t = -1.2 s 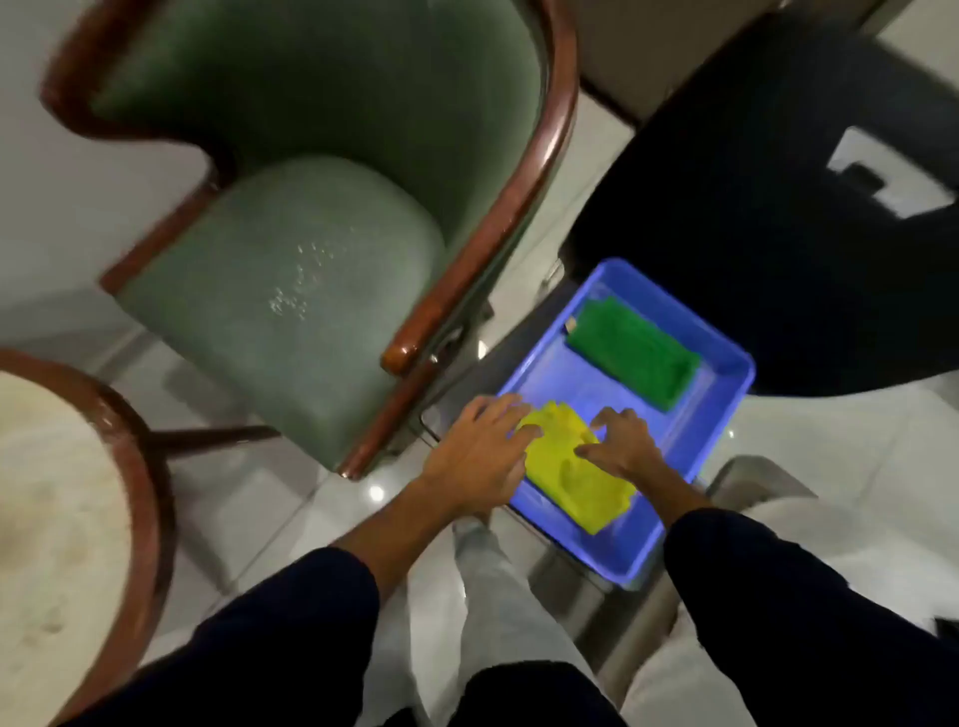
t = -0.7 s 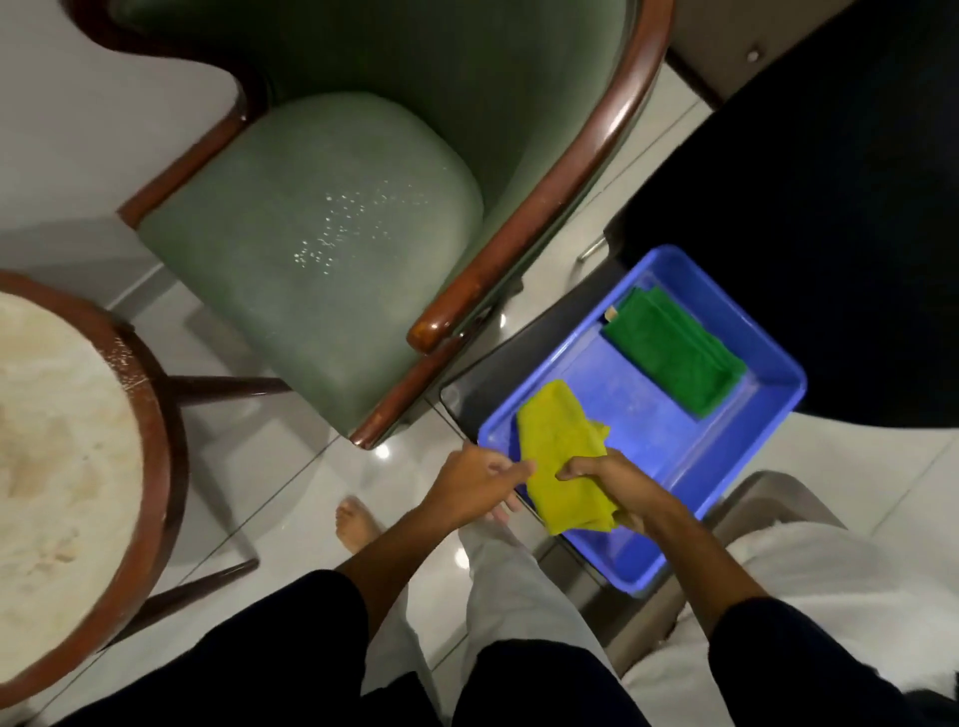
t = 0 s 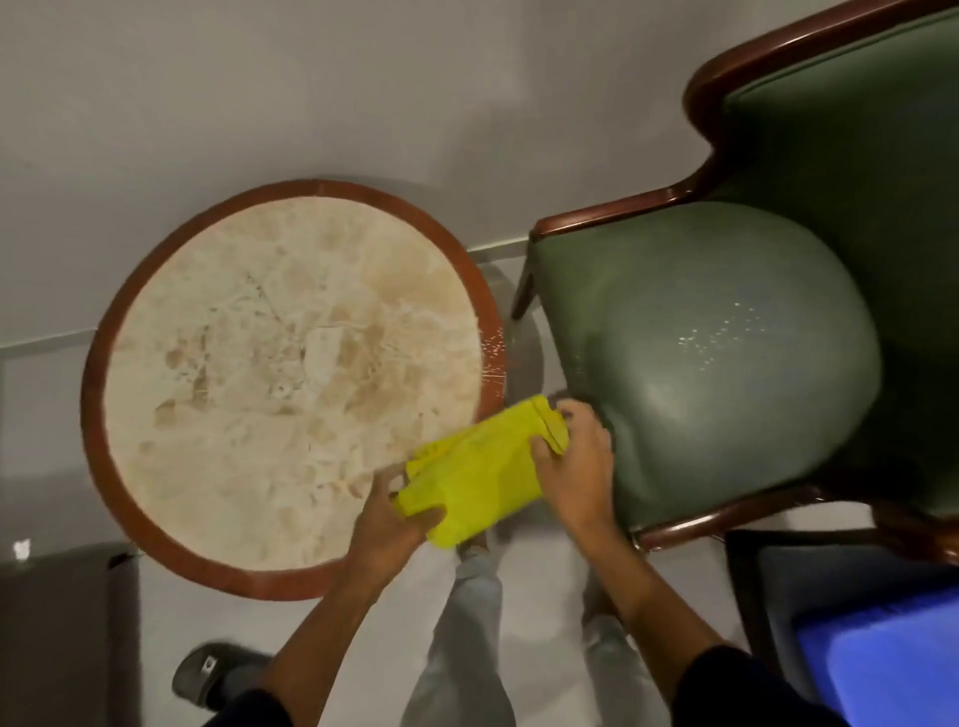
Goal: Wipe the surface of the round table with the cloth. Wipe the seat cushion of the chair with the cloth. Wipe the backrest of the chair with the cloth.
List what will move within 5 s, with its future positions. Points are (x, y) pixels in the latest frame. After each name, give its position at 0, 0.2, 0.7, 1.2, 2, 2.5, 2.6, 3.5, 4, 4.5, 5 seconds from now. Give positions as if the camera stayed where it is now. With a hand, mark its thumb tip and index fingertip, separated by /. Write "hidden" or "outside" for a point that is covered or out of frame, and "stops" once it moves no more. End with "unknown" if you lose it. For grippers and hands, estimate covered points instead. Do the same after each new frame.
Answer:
yellow cloth: (481, 471) (450, 440) (403, 275) (441, 439) (734, 390) (718, 267) (803, 282) (612, 240) (728, 438) (635, 368) outside
left hand: (440, 506)/(411, 466) (350, 418)/(328, 394) (327, 376)/(309, 348) (410, 407)/(414, 362) (635, 320)/(629, 294) (595, 291)/(598, 256) (595, 290)/(603, 253) (529, 279)/(526, 253) (534, 278)/(529, 258) (641, 322)/(668, 271) outside
right hand: (533, 447)/(557, 416) (437, 433)/(499, 415) (379, 300)/(401, 257) (448, 433)/(510, 408) (685, 368)/(743, 369) (694, 282)/(709, 252) (762, 284)/(788, 261) (611, 263)/(613, 236) (670, 423)/(710, 419) (635, 414)/(661, 410) outside

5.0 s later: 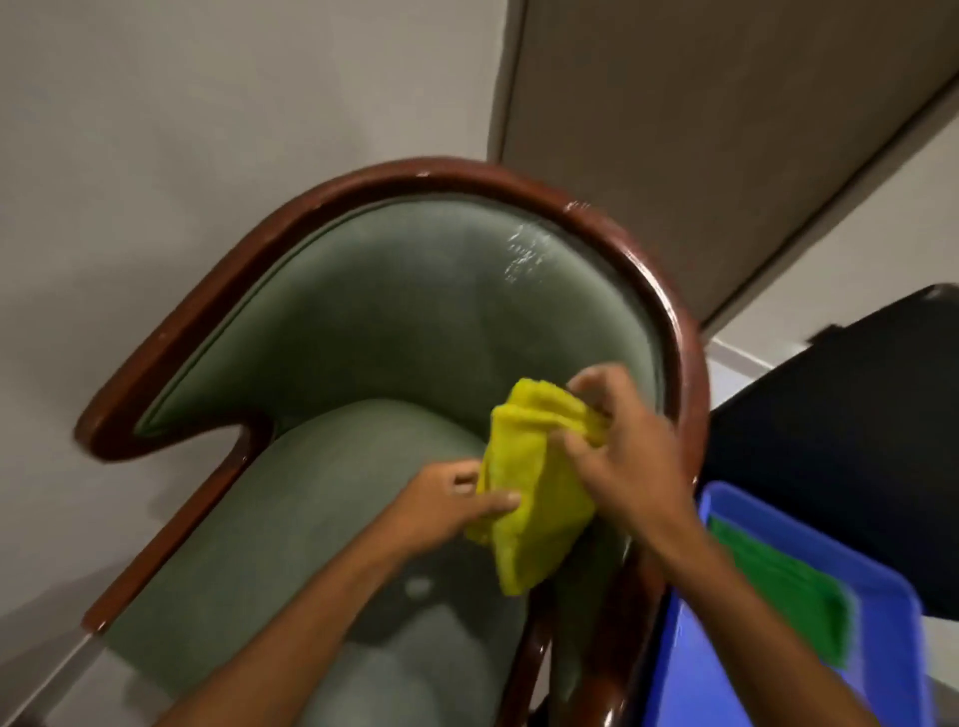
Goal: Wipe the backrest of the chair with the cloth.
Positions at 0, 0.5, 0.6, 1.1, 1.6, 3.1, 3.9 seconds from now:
yellow cloth: (536, 477) (607, 289) (572, 255) (373, 200) (605, 341) (529, 270) (629, 307)
left hand: (515, 510)/(518, 493) (377, 286)/(352, 214) (332, 286)/(275, 211) (334, 301)/(268, 222) (333, 308)/(267, 223) (333, 273)/(267, 219) (330, 290)/(259, 229)
right hand: (557, 438)/(565, 392) (587, 271)/(644, 221) (560, 235)/(604, 192) (388, 251)/(356, 215) (569, 380)/(592, 310) (507, 293)/(521, 228) (608, 378)/(613, 320)

